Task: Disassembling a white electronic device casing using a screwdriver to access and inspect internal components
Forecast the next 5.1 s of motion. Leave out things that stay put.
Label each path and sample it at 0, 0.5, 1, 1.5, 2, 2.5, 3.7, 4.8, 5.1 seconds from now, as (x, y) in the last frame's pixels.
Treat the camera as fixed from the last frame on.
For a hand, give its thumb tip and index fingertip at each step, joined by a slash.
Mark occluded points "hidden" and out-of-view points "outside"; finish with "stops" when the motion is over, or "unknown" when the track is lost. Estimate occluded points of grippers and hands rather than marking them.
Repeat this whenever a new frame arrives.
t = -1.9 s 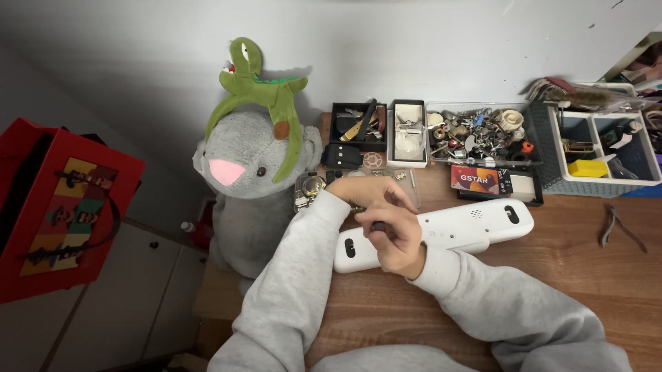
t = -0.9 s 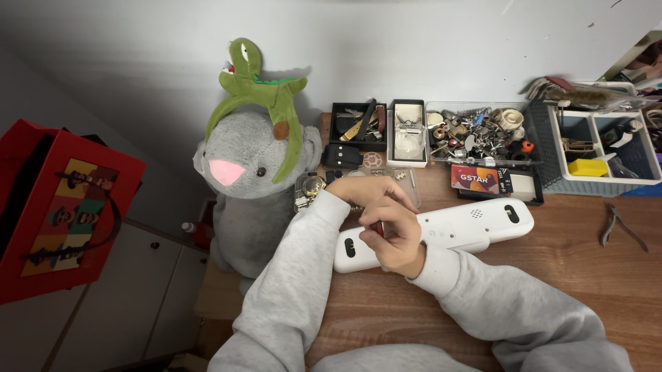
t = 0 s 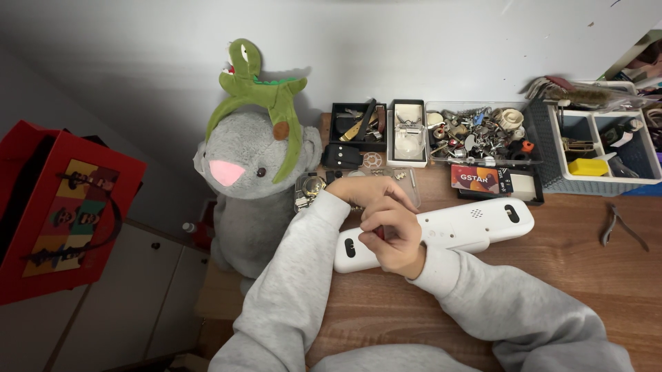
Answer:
red-handled screwdriver: (380, 232) (377, 225) (380, 230) (377, 222) (377, 227) (377, 225) (395, 217) (433, 159) (428, 159)
left hand: (399, 219)/(419, 212) (396, 224)/(413, 219) (401, 216)/(419, 212) (394, 223)/(415, 216) (396, 217)/(417, 211) (402, 217)/(419, 212) (390, 224)/(396, 220) (402, 221)/(412, 213) (403, 215)/(404, 212)
right hand: (360, 233)/(362, 225) (384, 224)/(368, 212) (364, 230)/(368, 219) (382, 226)/(367, 206) (377, 232)/(367, 221) (370, 230)/(362, 208) (417, 213)/(392, 205) (470, 150)/(452, 135) (461, 150)/(441, 138)

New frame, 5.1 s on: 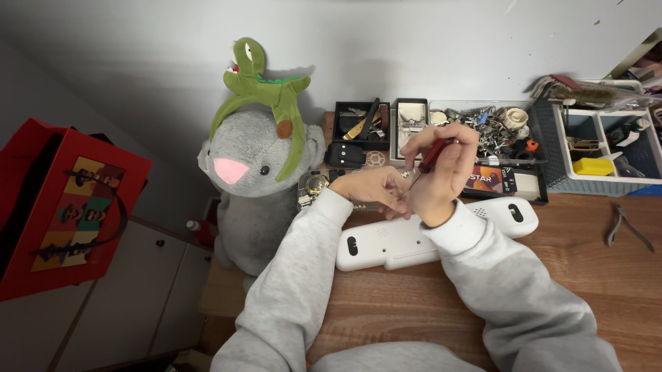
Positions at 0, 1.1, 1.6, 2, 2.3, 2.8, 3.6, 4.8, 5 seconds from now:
red-handled screwdriver: (431, 158) (427, 159) (425, 161) (408, 162) (409, 178) (406, 184) (400, 185) hidden hidden
left hand: (406, 214)/(407, 211) (402, 207)/(410, 211) (400, 212)/(408, 214) (390, 215)/(395, 209) (388, 212)/(391, 206) (382, 202)/(388, 204) (385, 201)/(393, 199) (400, 211)/(414, 215) (400, 209)/(414, 215)
right hand: (464, 148)/(445, 136) (460, 148)/(439, 137) (451, 147)/(428, 139) (394, 168)/(387, 153) (406, 188)/(400, 181) (400, 197)/(400, 190) (401, 198)/(396, 189) (546, 188)/(546, 195) (547, 188)/(549, 197)

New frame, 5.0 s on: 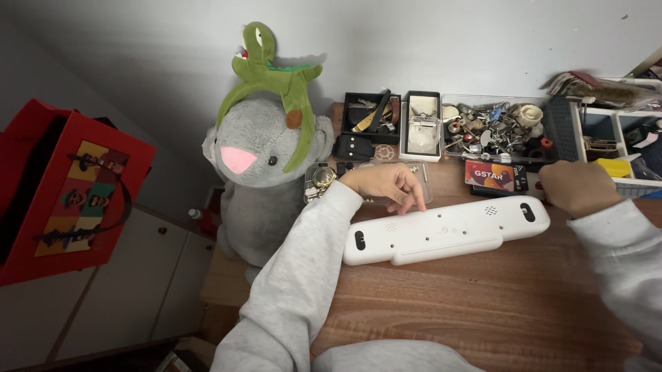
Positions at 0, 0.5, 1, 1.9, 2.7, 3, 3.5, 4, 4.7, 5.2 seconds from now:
red-handled screwdriver: hidden hidden (454, 164) (382, 207) (383, 210) (375, 208) (365, 215) (362, 218) (362, 222) (366, 213)
right hand: (559, 188)/(559, 197) (553, 189)/(555, 193) (458, 162)/(432, 157) (378, 208)/(375, 193) (379, 216)/(372, 197) (367, 215)/(364, 196) (351, 225)/(357, 197) (348, 231)/(355, 201) (341, 241)/(350, 210) (356, 218)/(349, 199)

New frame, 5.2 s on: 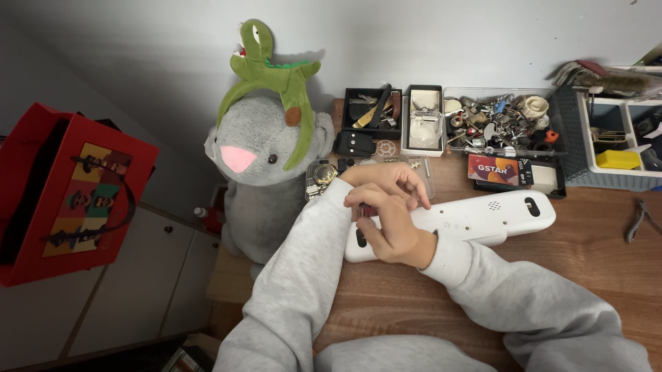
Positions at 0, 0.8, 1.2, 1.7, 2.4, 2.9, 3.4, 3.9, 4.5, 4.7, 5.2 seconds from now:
red-handled screwdriver: (364, 211) (363, 221) (361, 219) (356, 219) (354, 220) (353, 223) (354, 227) (353, 228) (351, 232) stops
right hand: (354, 216)/(347, 197) (338, 227)/(345, 210) (340, 225)/(343, 208) (335, 228)/(333, 210) (333, 230)/(328, 214) (335, 231)/(332, 221) (333, 236)/(329, 227) (334, 236)/(329, 228) (334, 247)/(326, 236) (336, 247)/(327, 234) (341, 242)/(324, 227)

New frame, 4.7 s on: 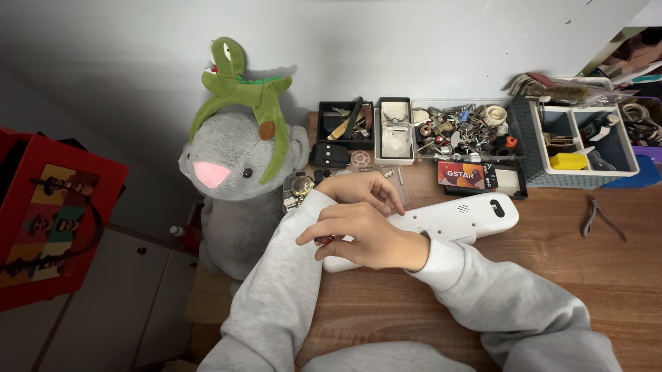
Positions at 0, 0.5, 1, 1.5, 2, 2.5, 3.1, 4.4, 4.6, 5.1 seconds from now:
red-handled screwdriver: (325, 240) (323, 239) (319, 238) (320, 241) (323, 236) (326, 231) (330, 235) (331, 229) (334, 222) (333, 219)
left hand: (391, 215)/(406, 211) (391, 215)/(407, 211) (391, 215)/(405, 210) (391, 215)/(405, 211) (392, 214)/(406, 211) (392, 214)/(405, 210) (392, 216)/(405, 212) (391, 216)/(404, 212) (390, 214)/(401, 211) (356, 195)/(356, 185)
right hand: (312, 257)/(302, 244) (317, 251)/(299, 238) (322, 245)/(299, 233) (320, 243)/(302, 240) (314, 250)/(304, 245) (321, 237)/(304, 225) (323, 238)/(309, 234) (327, 235)/(309, 225) (339, 230)/(321, 214) (325, 231)/(315, 211)

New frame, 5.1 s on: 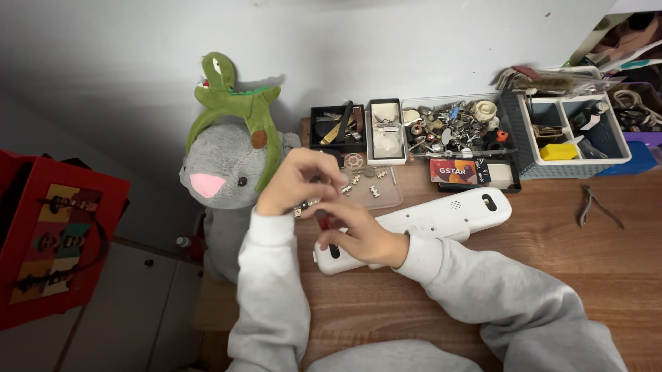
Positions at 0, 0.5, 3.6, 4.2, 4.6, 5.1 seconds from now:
red-handled screwdriver: (324, 221) (328, 217) (338, 220) (335, 219) (334, 215) (323, 248)
left hand: (343, 196)/(343, 186) (343, 208)/(337, 202) (348, 233)/(348, 208) (337, 232)/(345, 208) (330, 235)/(341, 210) (368, 221)/(391, 212)
right hand: (317, 233)/(306, 214) (325, 217)/(321, 224) unknown

